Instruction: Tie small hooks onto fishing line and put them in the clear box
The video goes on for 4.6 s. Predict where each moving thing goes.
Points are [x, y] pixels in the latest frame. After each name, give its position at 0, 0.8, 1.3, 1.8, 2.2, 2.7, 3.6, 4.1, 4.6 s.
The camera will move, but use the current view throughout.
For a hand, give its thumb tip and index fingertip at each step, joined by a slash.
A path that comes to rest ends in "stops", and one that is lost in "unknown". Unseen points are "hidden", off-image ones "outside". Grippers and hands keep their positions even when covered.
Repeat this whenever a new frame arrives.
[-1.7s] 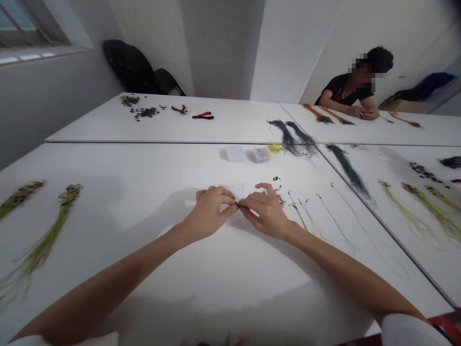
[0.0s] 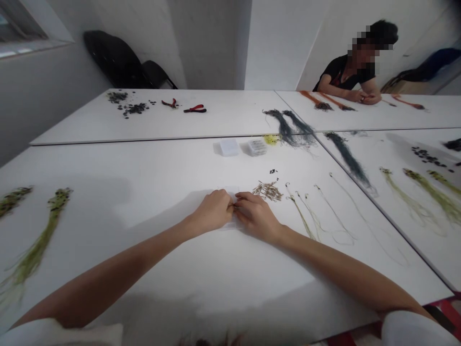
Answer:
left hand: [228, 209]/[223, 216] [232, 210]/[232, 219] [231, 210]/[235, 218] [231, 210]/[234, 214] [231, 210]/[233, 211] stops

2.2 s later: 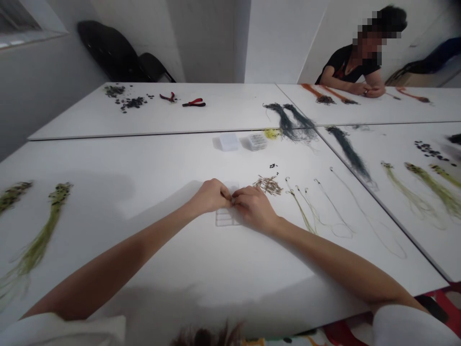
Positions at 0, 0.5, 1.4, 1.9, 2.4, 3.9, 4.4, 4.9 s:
left hand: [230, 204]/[232, 205] [230, 205]/[233, 203] [225, 205]/[229, 201] [224, 206]/[229, 202] [222, 206]/[230, 202] [231, 201]/[231, 199] [231, 197]/[229, 196] [230, 190]/[229, 191]
right hand: [239, 204]/[234, 209] [239, 204]/[234, 208] [240, 208]/[236, 211] [240, 209]/[236, 211] [241, 209]/[236, 211] [238, 206]/[233, 207] [294, 175]/[292, 177] [302, 187]/[300, 188]

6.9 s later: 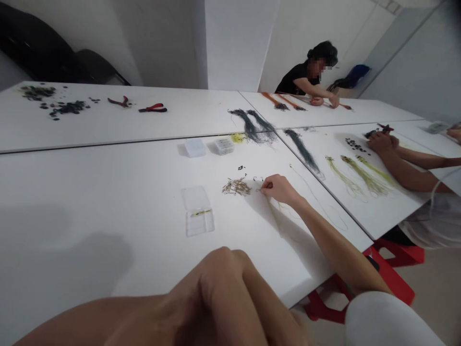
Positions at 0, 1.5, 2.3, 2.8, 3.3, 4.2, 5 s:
yellow-green fishing line with hook: [269, 199] [256, 192] [251, 191] [245, 199] [236, 200] [239, 202] [229, 202]
small tan stick: hidden hidden hidden [233, 187] [233, 190] [235, 199] hidden
right hand: [264, 191]/[263, 192] [261, 192]/[261, 196] [255, 186]/[254, 187] [249, 197]/[248, 196] [239, 201]/[238, 202] [242, 199]/[242, 198] [231, 208]/[231, 211]

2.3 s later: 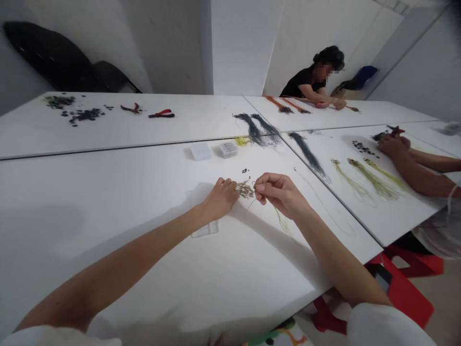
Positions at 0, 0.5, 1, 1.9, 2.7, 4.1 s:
yellow-green fishing line with hook: [254, 193] [248, 201] [240, 202] [242, 203] [233, 203] [230, 215]
small tan stick: hidden [237, 189] [237, 192] [238, 201] hidden hidden
left hand: [236, 195]/[234, 204] [238, 186]/[244, 187] [238, 189]/[243, 194] [238, 216]/[247, 209] [230, 201]/[233, 204] [222, 205]/[229, 203]
right hand: [258, 189]/[258, 190] [252, 199]/[251, 198] [243, 203]/[242, 203] [246, 200]/[245, 200] [235, 209]/[235, 212] [235, 223]/[239, 227]

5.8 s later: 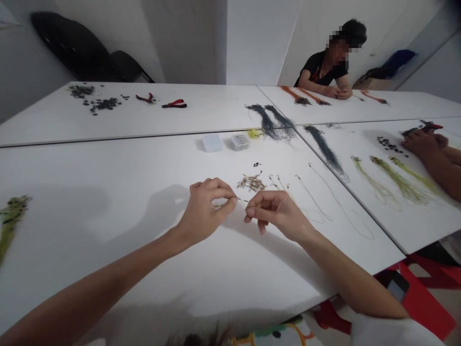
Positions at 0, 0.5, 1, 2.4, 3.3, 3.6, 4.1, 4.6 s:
yellow-green fishing line with hook: [243, 201] [243, 207] [240, 210] [241, 217] [241, 216] [243, 222] [243, 228] [243, 232]
left hand: [236, 199]/[238, 206] [237, 208]/[240, 212] [235, 210]/[236, 217] [240, 215]/[245, 224] [242, 215]/[241, 215] [244, 222]/[243, 219] [241, 232]/[244, 224] [240, 241]/[243, 229]
right hand: [250, 212]/[250, 215] [251, 204]/[258, 207] [247, 210]/[249, 213] [258, 201]/[255, 198] [252, 213]/[250, 215] [251, 222]/[247, 230] [249, 228]/[246, 233] [253, 239]/[247, 246]

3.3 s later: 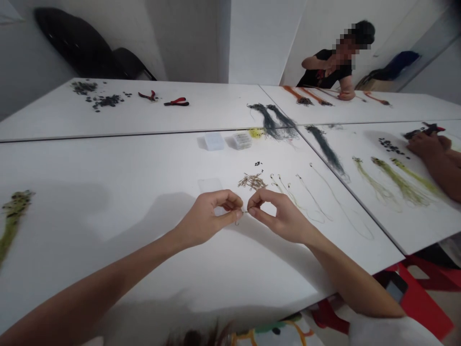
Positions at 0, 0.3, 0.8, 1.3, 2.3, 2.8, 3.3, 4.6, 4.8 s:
yellow-green fishing line with hook: [242, 213] [243, 219] [244, 225] [243, 229] [242, 215] [243, 206] [245, 203] [252, 194] [254, 199]
left hand: [243, 212]/[242, 212] [245, 220]/[244, 217] [242, 230]/[244, 222] [241, 238]/[244, 227] [243, 222]/[246, 219] [242, 206]/[245, 211] [245, 204]/[248, 213] [248, 198]/[255, 196] [254, 201]/[261, 203]
right hand: [253, 210]/[250, 212] [252, 220]/[247, 228] [250, 225]/[247, 230] [253, 237]/[247, 243] [246, 216]/[245, 220] [245, 211]/[245, 215] [246, 210]/[247, 214] [254, 196]/[253, 202] [256, 191]/[257, 198]

